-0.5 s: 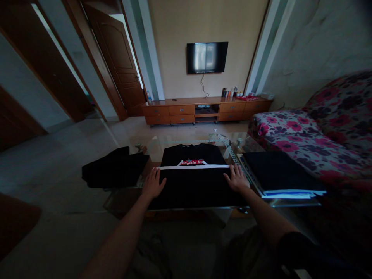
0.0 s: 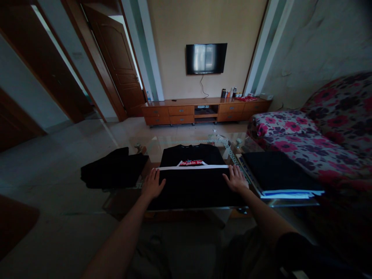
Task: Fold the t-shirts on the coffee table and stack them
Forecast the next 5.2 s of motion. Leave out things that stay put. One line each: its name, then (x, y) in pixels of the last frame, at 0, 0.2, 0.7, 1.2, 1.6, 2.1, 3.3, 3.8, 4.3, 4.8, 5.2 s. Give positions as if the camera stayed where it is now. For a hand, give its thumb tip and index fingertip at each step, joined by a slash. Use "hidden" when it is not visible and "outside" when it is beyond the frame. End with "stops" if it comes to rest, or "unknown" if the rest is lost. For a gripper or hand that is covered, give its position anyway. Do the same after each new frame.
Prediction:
black t-shirt with red print and white trim: (194, 177) (194, 177) (194, 177) (195, 181) (193, 182) (190, 183) (195, 193) (194, 192) (195, 191) (196, 186) (196, 186)
left hand: (164, 179)/(158, 170) (164, 179)/(158, 170) (164, 180)/(159, 170) (164, 177)/(158, 170) (165, 160)/(160, 156) (165, 156)/(165, 150) (148, 188)/(151, 187) (156, 179)/(155, 180) (159, 177)/(159, 175) (183, 198)/(183, 178) (190, 198)/(189, 179)

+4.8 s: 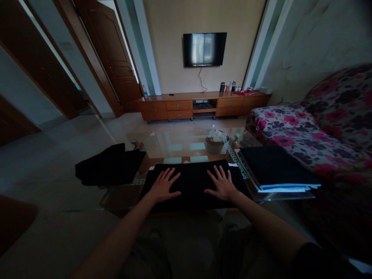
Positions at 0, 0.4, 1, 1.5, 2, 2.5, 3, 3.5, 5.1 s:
left hand: (180, 194)/(180, 174) (187, 194)/(186, 175) (191, 177)/(187, 165) (174, 174)/(168, 164) (165, 171)/(161, 162) (178, 177)/(174, 165) (188, 186)/(188, 172) (190, 187)/(194, 178) (156, 175)/(155, 172)
right hand: (205, 191)/(209, 171) (201, 192)/(204, 173) (192, 174)/(192, 164) (211, 170)/(214, 161) (215, 169)/(220, 161) (210, 172)/(214, 162) (200, 182)/(201, 170) (200, 182)/(201, 170) (215, 170)/(216, 162)

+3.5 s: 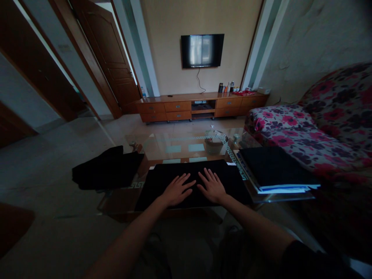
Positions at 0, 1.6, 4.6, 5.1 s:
black t-shirt with red print and white trim: (192, 184) (188, 184) (204, 180) (203, 182)
left hand: (190, 190)/(194, 180) (155, 178)/(153, 175) unknown
right hand: (199, 184)/(201, 172) (214, 171)/(215, 163) (216, 171)/(213, 166) (216, 177)/(217, 175)

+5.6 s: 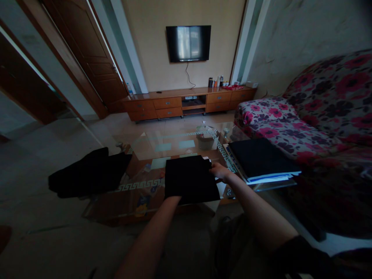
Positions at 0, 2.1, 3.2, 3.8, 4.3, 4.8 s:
black t-shirt with red print and white trim: (190, 180) (192, 182) (188, 185) (189, 186) (190, 192) (190, 190)
left hand: (188, 175)/(186, 173) (173, 177)/(170, 173) (164, 168)/(171, 166) (162, 164)/(167, 165) (163, 163)/(165, 164) (181, 182)/(177, 169)
right hand: (208, 174)/(207, 171) (201, 165)/(202, 165) (202, 165)/(203, 162) (202, 161)/(205, 161) (200, 158)/(199, 156) (189, 175)/(191, 163)

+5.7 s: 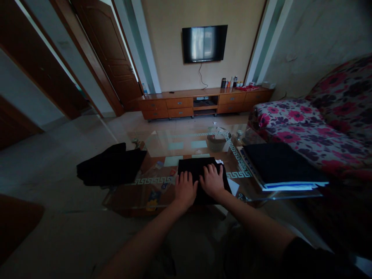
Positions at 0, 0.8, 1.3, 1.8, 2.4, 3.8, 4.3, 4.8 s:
black t-shirt with red print and white trim: (201, 181) (200, 179) (200, 179) (200, 179) (206, 188) (221, 191) (264, 147) (278, 147)
left hand: (195, 181)/(191, 173) (196, 185)/(189, 170) (197, 186)/(190, 171) (196, 186)/(190, 171) (195, 188)/(194, 182) (191, 199)/(188, 200) stops
right hand: (202, 176)/(204, 168) (205, 177)/(210, 164) (204, 178)/(209, 164) (210, 173)/(214, 162) (214, 173)/(215, 172) (224, 164)/(224, 161) (258, 117)/(265, 117) (272, 119)/(282, 117)

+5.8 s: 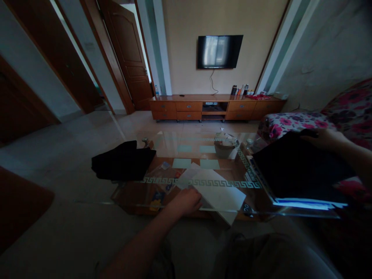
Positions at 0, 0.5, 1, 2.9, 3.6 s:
black t-shirt with red print and white trim: (296, 164) (288, 174) (302, 175) stops
plain black t-shirt: (123, 162) (123, 162) (123, 162) (203, 171) (207, 193)
left hand: (200, 205)/(198, 203) (200, 202)/(199, 201) (162, 168)/(161, 163) unknown
right hand: (300, 138)/(310, 136) (286, 158)/(294, 161) (222, 182)/(222, 176) (226, 164)/(223, 164) (221, 169)/(219, 167)

